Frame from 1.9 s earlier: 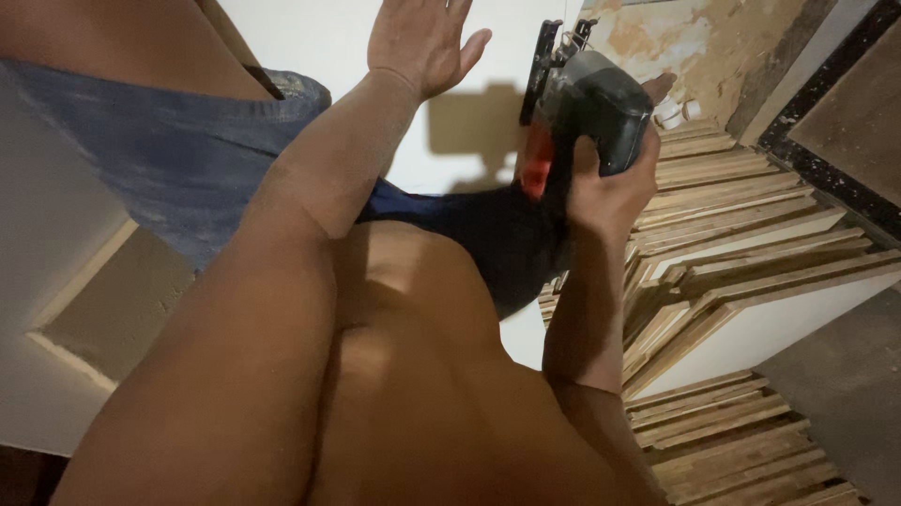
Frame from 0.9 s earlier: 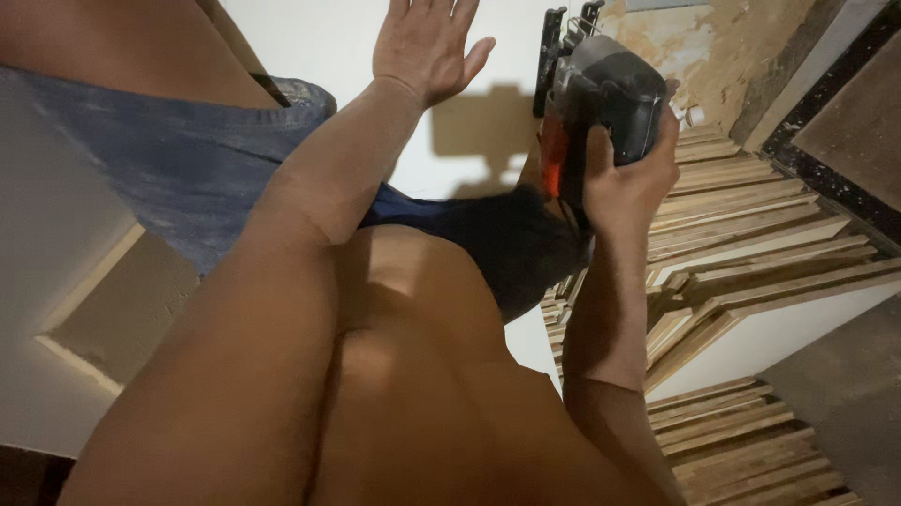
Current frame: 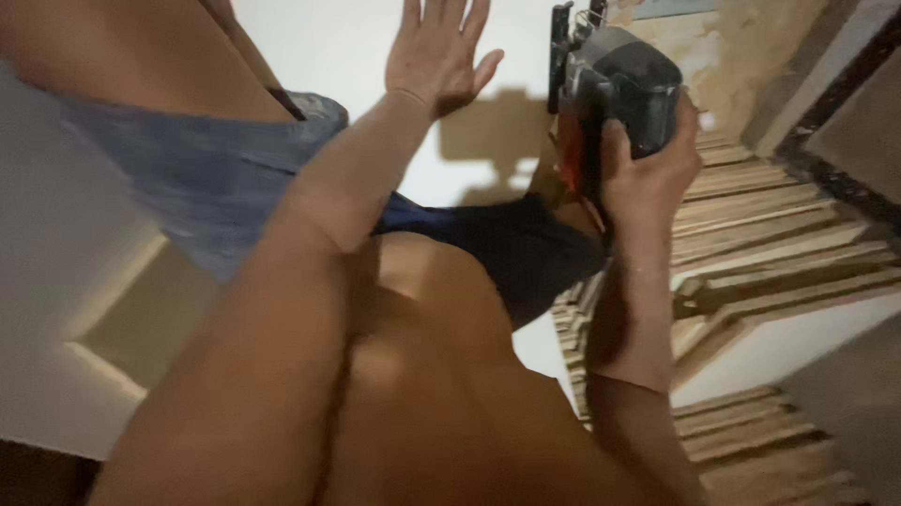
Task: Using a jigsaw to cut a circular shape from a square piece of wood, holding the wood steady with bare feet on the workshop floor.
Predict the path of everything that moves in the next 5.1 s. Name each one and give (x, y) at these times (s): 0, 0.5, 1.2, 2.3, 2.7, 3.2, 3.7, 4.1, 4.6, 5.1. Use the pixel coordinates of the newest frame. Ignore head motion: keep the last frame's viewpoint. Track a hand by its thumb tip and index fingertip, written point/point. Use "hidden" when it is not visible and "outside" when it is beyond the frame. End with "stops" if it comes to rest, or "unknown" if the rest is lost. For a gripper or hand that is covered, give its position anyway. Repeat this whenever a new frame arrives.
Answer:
black and red jigsaw: (617, 93) (620, 88) (622, 71) (625, 43) (627, 35) (626, 24) (626, 14) (628, 5) outside outside
right hand: (617, 123)/(675, 87) (623, 116)/(660, 73) (627, 97)/(671, 56) (631, 76)/(678, 18) (633, 69)/(684, 5) (631, 60)/outside (632, 48)/outside (633, 35)/outside (633, 19)/outside (634, 7)/outside

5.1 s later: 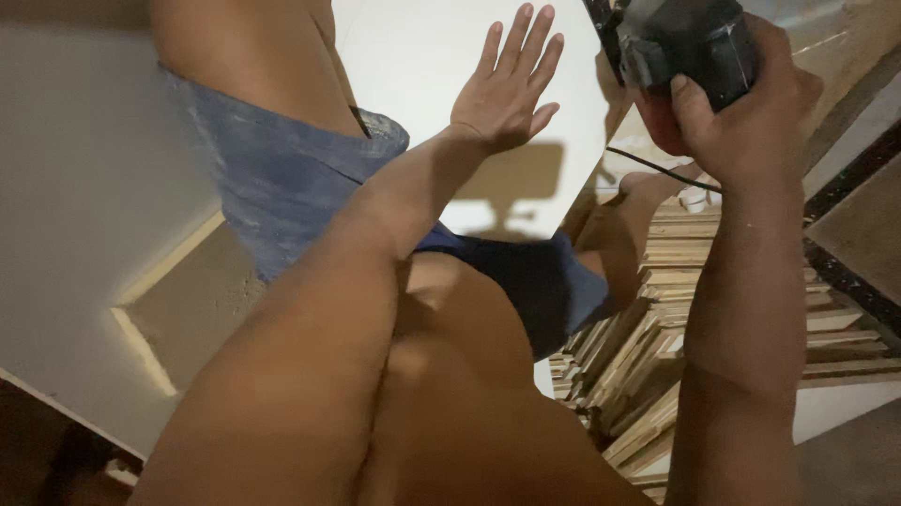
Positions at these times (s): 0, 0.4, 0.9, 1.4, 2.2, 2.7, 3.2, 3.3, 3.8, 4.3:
black and red jigsaw: (676, 51) (678, 43) (677, 36) (673, 21) (670, 12) outside outside outside outside outside
left hand: (554, 107)/(560, 36) (556, 109)/(562, 36) (557, 110)/(562, 37) (555, 111)/(563, 37) (558, 113)/(566, 40) (560, 111)/(569, 38) (559, 113)/(568, 38) (560, 112)/(568, 39) (561, 114)/(569, 42) (565, 119)/(571, 53)
right hand: (683, 83)/(737, 22) (685, 76)/(737, 13) (684, 67)/(732, 0) (686, 53)/outside (679, 40)/outside (680, 29)/outside (676, 20)/outside (672, 21)/outside (673, 13)/outside (656, 13)/outside

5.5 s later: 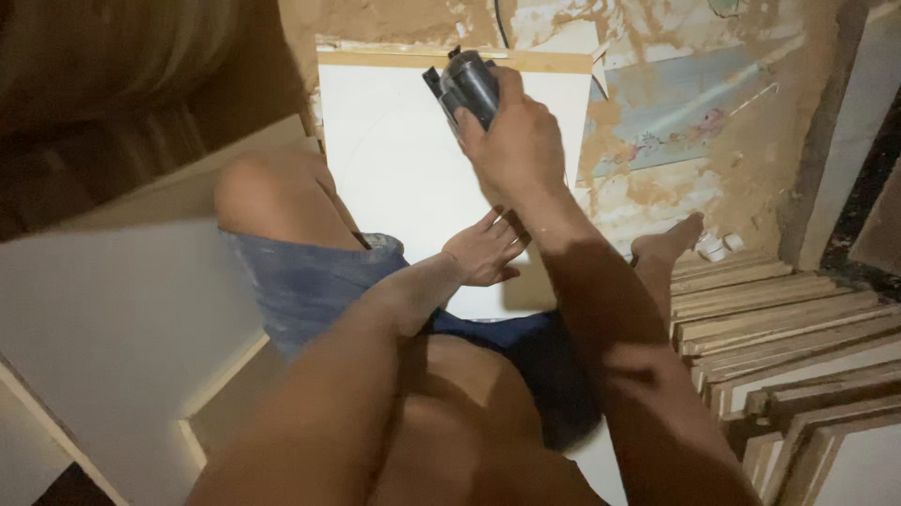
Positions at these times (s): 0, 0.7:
black and red jigsaw: (467, 93) (457, 57)
right hand: (465, 113)/(494, 75) (444, 78)/(481, 49)

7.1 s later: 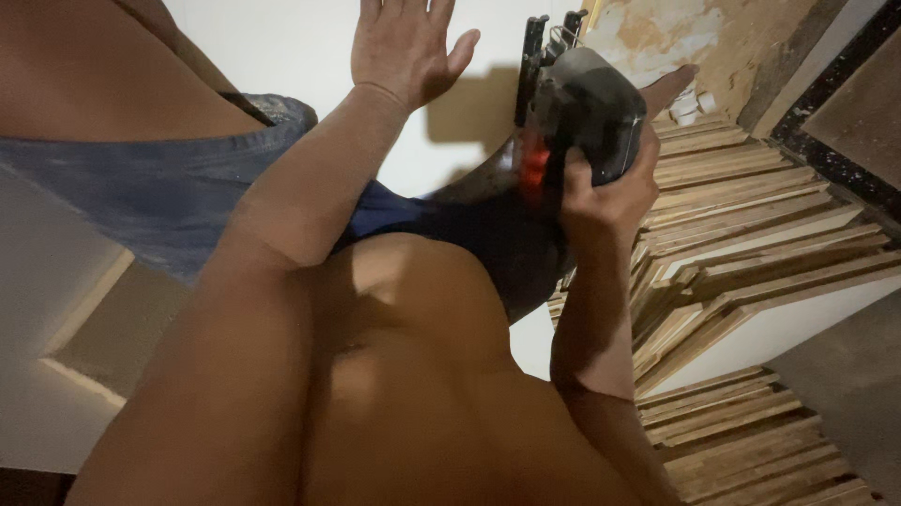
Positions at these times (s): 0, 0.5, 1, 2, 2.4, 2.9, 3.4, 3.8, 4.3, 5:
black and red jigsaw: (580, 115) (583, 105) (589, 92) (598, 63) (600, 48) (603, 28) (598, 17) (596, 6) outside outside
right hand: (579, 153)/(632, 114) (586, 140)/(643, 99) (587, 123)/(681, 70) (601, 97)/(662, 46) (606, 85)/(664, 28) (611, 64)/(662, 2) (607, 55)/outside (609, 45)/outside (607, 33)/outside (607, 18)/outside

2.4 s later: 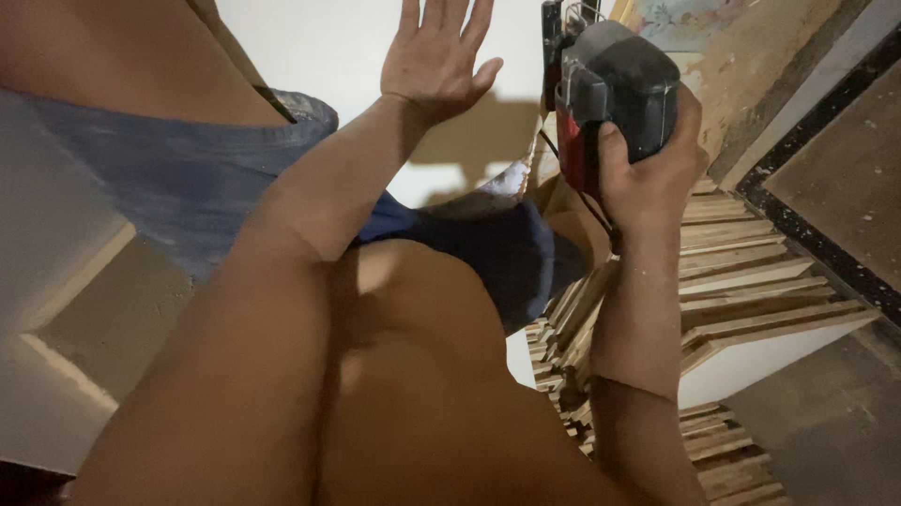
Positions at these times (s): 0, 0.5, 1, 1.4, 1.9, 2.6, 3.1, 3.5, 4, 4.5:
black and red jigsaw: (611, 93) (617, 76) (614, 65) (614, 55) (617, 44) (616, 28) (613, 14) (608, 4) outside outside
right hand: (614, 126)/(668, 82) (621, 107)/(670, 60) (619, 99)/(669, 48) (622, 91)/(674, 31) (621, 80)/(677, 21) (624, 68)/outside (624, 52)/outside (618, 43)/outside (616, 28)/outside (613, 20)/outside

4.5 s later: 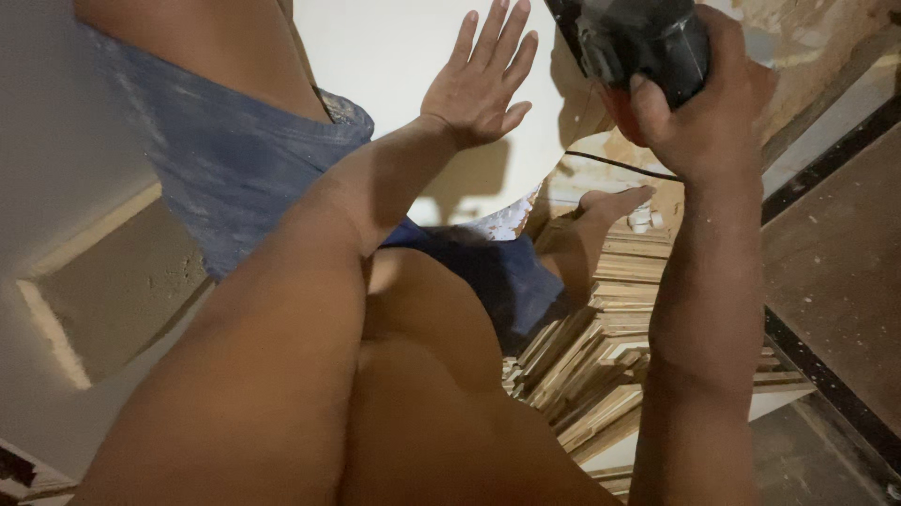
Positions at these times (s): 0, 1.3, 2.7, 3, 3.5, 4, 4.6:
black and red jigsaw: (636, 48) (627, 21) outside outside outside outside outside
white wooden board: (455, 79) (455, 79) (455, 79) (455, 79) (455, 79) (454, 65) (441, 62)
left hand: (527, 109)/(534, 35) (527, 108)/(535, 32) (529, 109)/(532, 44) (529, 111)/(530, 46) (533, 126)/(529, 82) (517, 125)/(527, 88) outside
right hand: (643, 86)/(692, 19) (644, 54)/outside (632, 29)/outside (619, 20)/outside (597, 12)/outside outside outside

